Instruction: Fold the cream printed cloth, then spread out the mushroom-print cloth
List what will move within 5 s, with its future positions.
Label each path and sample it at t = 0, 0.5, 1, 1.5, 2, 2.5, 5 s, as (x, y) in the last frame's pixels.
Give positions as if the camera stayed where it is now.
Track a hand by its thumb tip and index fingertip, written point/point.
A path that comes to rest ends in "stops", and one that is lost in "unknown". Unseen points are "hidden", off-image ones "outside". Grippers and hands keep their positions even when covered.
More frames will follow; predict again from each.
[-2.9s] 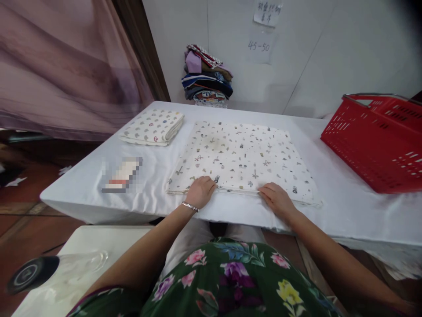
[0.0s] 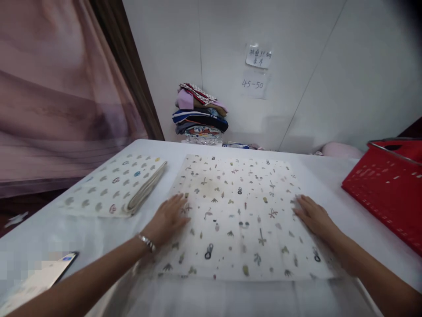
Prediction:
cream printed cloth: (237, 201) (239, 208) (246, 216) (249, 217) (253, 222) (248, 229) (235, 202)
left hand: (186, 217)/(187, 199) (186, 278)/(191, 257) (223, 271)/(225, 268) (222, 273)/(225, 263) (209, 275)/(209, 270) (137, 275)/(143, 263) unknown
right hand: (296, 209)/(296, 200) (328, 280)/(318, 262) (263, 277)/(255, 272) (267, 280)/(259, 276) (264, 286)/(258, 275) (263, 288)/(260, 274) (345, 262)/(358, 277)

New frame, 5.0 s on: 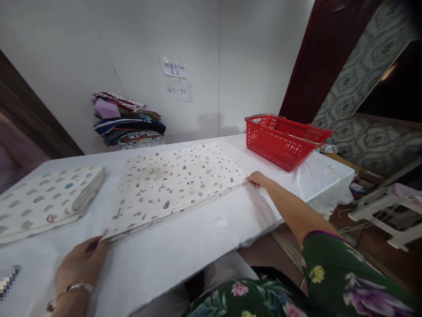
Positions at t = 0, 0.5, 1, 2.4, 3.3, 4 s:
right hand: (245, 179)/(249, 182) (244, 182)/(247, 183) (243, 178)/(245, 182) (247, 182)/(253, 184) (217, 196)/(214, 196) (218, 197)/(214, 200)

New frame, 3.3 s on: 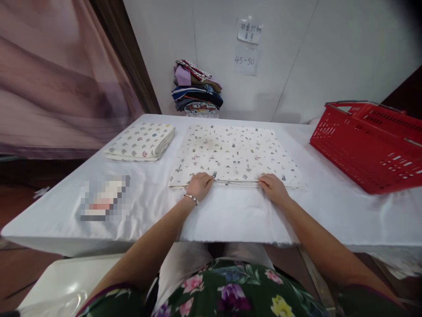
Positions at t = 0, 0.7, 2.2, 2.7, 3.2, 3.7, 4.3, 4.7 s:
left hand: (212, 180)/(214, 182) (210, 182)/(215, 183) (226, 180)/(226, 182) (223, 181)/(229, 182) (229, 183)/(230, 183) (228, 182)/(230, 184) (226, 181)/(228, 183) (222, 182)/(228, 183)
right hand: (260, 182)/(257, 182) (261, 184)/(255, 185) (260, 184)/(257, 186) (255, 183)/(251, 184) (257, 184)/(253, 185) (254, 186)/(251, 184) (256, 183)/(250, 180) (258, 184)/(248, 182)

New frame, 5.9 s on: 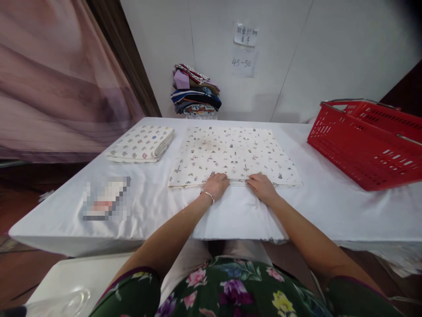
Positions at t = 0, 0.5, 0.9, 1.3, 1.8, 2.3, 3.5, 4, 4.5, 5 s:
right hand: (249, 183)/(246, 183) (247, 184)/(247, 183) (250, 184)/(248, 185) (251, 185)/(248, 186) (249, 184)/(248, 186) (251, 182)/(247, 181) (250, 183)/(247, 183) (245, 186)/(245, 181) (250, 185)/(244, 180) (236, 185)/(235, 182)

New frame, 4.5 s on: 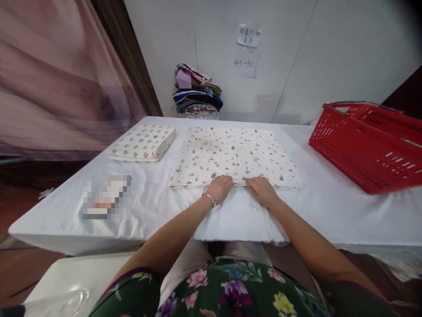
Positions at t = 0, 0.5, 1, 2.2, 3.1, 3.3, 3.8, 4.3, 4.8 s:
left hand: (230, 185)/(231, 186) (231, 184)/(230, 186) (228, 187)/(228, 186) (193, 187)/(195, 185) (204, 185)/(206, 183) (207, 185)/(209, 185) (213, 188)/(212, 185) (208, 183)/(212, 179) (203, 184)/(208, 183)
right hand: (252, 186)/(246, 181) (237, 186)/(236, 183) (236, 187)/(235, 186) stops

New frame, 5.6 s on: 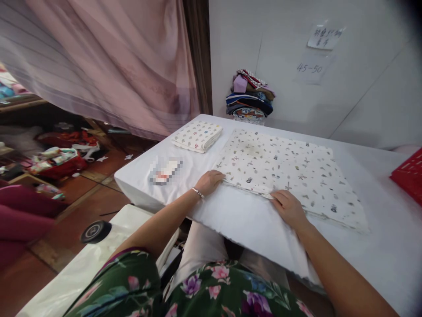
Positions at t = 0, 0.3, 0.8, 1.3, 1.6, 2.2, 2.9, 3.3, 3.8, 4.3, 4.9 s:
left hand: (220, 179)/(226, 178) (210, 177)/(214, 176) (206, 177)/(213, 173) (220, 181)/(221, 183) (221, 180)/(221, 182) (221, 181)/(225, 179) (223, 182)/(225, 180) (229, 180)/(229, 182) (220, 179)/(224, 179) (213, 179)/(221, 178) (221, 178)/(222, 179)

